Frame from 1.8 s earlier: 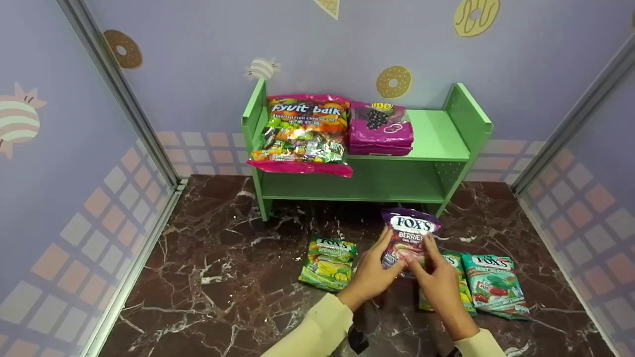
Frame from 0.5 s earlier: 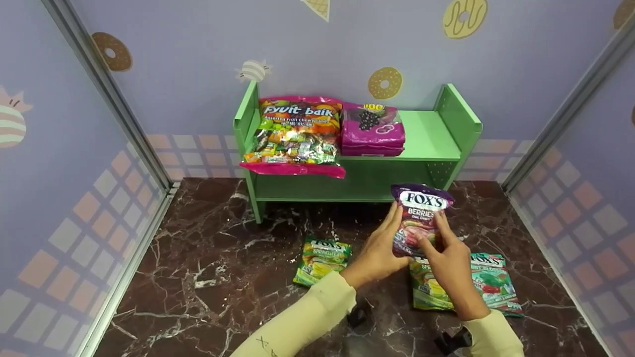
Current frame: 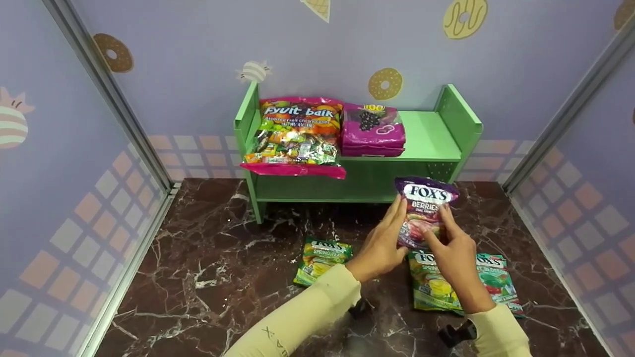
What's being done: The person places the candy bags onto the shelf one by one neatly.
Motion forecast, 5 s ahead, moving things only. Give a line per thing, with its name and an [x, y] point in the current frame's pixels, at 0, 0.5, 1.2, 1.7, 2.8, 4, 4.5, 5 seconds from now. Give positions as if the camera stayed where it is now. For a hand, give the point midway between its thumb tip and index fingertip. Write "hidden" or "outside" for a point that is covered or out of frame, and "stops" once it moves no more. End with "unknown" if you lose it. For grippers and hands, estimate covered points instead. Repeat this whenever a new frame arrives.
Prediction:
purple Fox's Berries candy bag: [424, 212] [428, 205] [431, 193] [431, 184] [432, 168] [435, 154] [432, 149] [429, 146]
left hand: [402, 219] [406, 211] [408, 199] [409, 190] [413, 174] [421, 167] [420, 169] [407, 177]
right hand: [427, 210] [433, 202] [434, 191] [431, 191] [435, 177] [440, 157] [437, 150] [432, 147]

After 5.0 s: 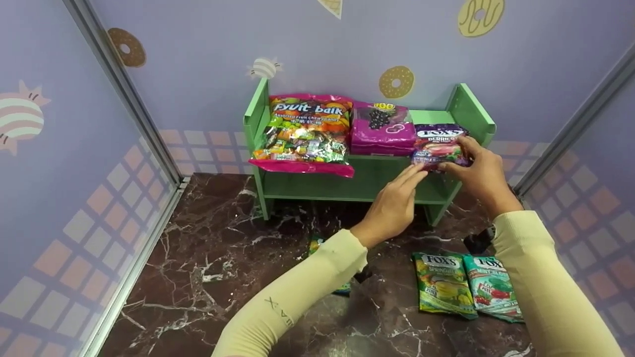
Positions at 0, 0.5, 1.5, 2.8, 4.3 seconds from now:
purple Fox's Berries candy bag: [440, 146] [436, 142] [435, 134] stops
left hand: [417, 177] [413, 192] [405, 201] [406, 201] [414, 223]
right hand: [443, 147] [442, 142] [436, 139] [437, 146] [457, 219]

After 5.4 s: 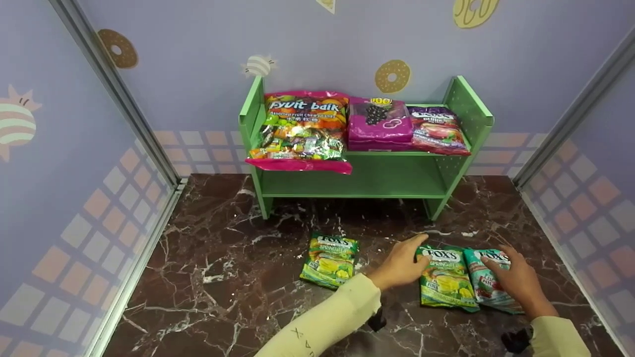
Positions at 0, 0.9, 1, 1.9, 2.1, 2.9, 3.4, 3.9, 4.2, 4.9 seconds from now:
teal Fox's Mint Blossom candy bag: [493, 279] [493, 278] [492, 278] [482, 278] [476, 278] [452, 279] [447, 278] stops
green-yellow Fox's Spring Tea candy bag: [446, 277] [447, 277] [447, 277] [440, 278] [434, 278] [404, 277] stops
left hand: [426, 240] [429, 247] [429, 248] [430, 253] [431, 253] [428, 257] [427, 260] [428, 265] [429, 268] [432, 271]
right hand: [488, 247] [497, 263] [496, 263] [485, 265] [478, 266] [453, 269] stops

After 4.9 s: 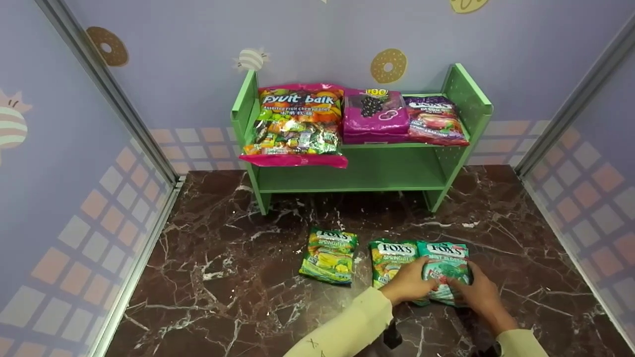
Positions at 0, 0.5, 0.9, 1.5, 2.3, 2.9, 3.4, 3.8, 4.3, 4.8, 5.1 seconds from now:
teal Fox's Mint Blossom candy bag: [444, 271] [446, 272] [446, 272] [445, 271] [431, 262] [414, 253] [404, 246] [399, 240] [390, 231] [382, 220] [377, 216]
left hand: [432, 264] [434, 261] [433, 263] [431, 262] [418, 253] [401, 245] [393, 238] [388, 233] [378, 224] [370, 214] [365, 209]
right hand: [454, 263] [455, 262] [456, 261] [455, 260] [441, 251] [425, 242] [415, 235] [408, 230] [400, 219] [391, 208] [386, 204]

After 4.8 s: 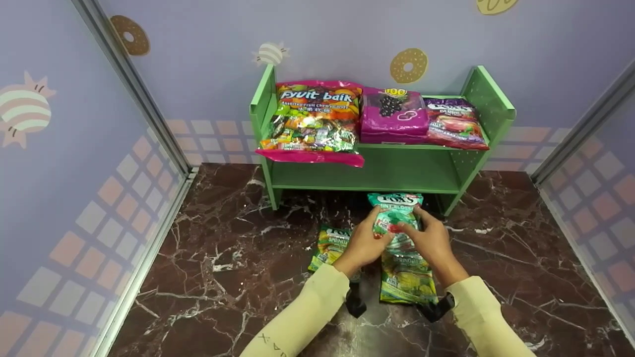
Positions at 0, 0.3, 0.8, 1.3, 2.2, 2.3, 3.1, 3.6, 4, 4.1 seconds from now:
teal Fox's Mint Blossom candy bag: [395, 221] [390, 217] [384, 208] [379, 201] [378, 196] [378, 194] [378, 187] [378, 183] stops
left hand: [382, 214] [378, 210] [372, 205] [368, 201] [367, 197] [366, 195] [364, 185] stops
right hand: [404, 209] [400, 206] [390, 201] [385, 201] [384, 198] [383, 197] [383, 188] [385, 186] stops

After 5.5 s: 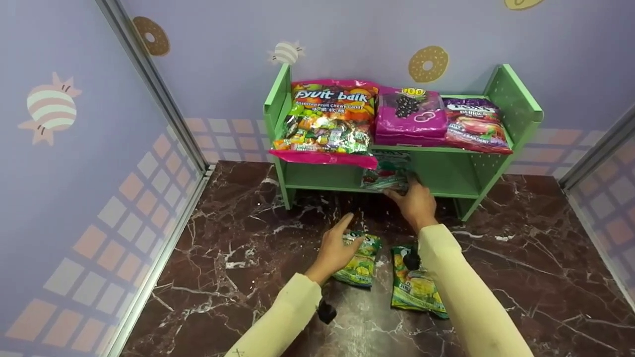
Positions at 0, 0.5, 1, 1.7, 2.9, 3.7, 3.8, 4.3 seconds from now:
left hand: [354, 220] [342, 233] [338, 239] [334, 242] [329, 249] [327, 252] stops
right hand: [392, 177] [389, 174] [388, 174] [392, 180] [372, 231] [362, 249] [361, 249] [358, 252]

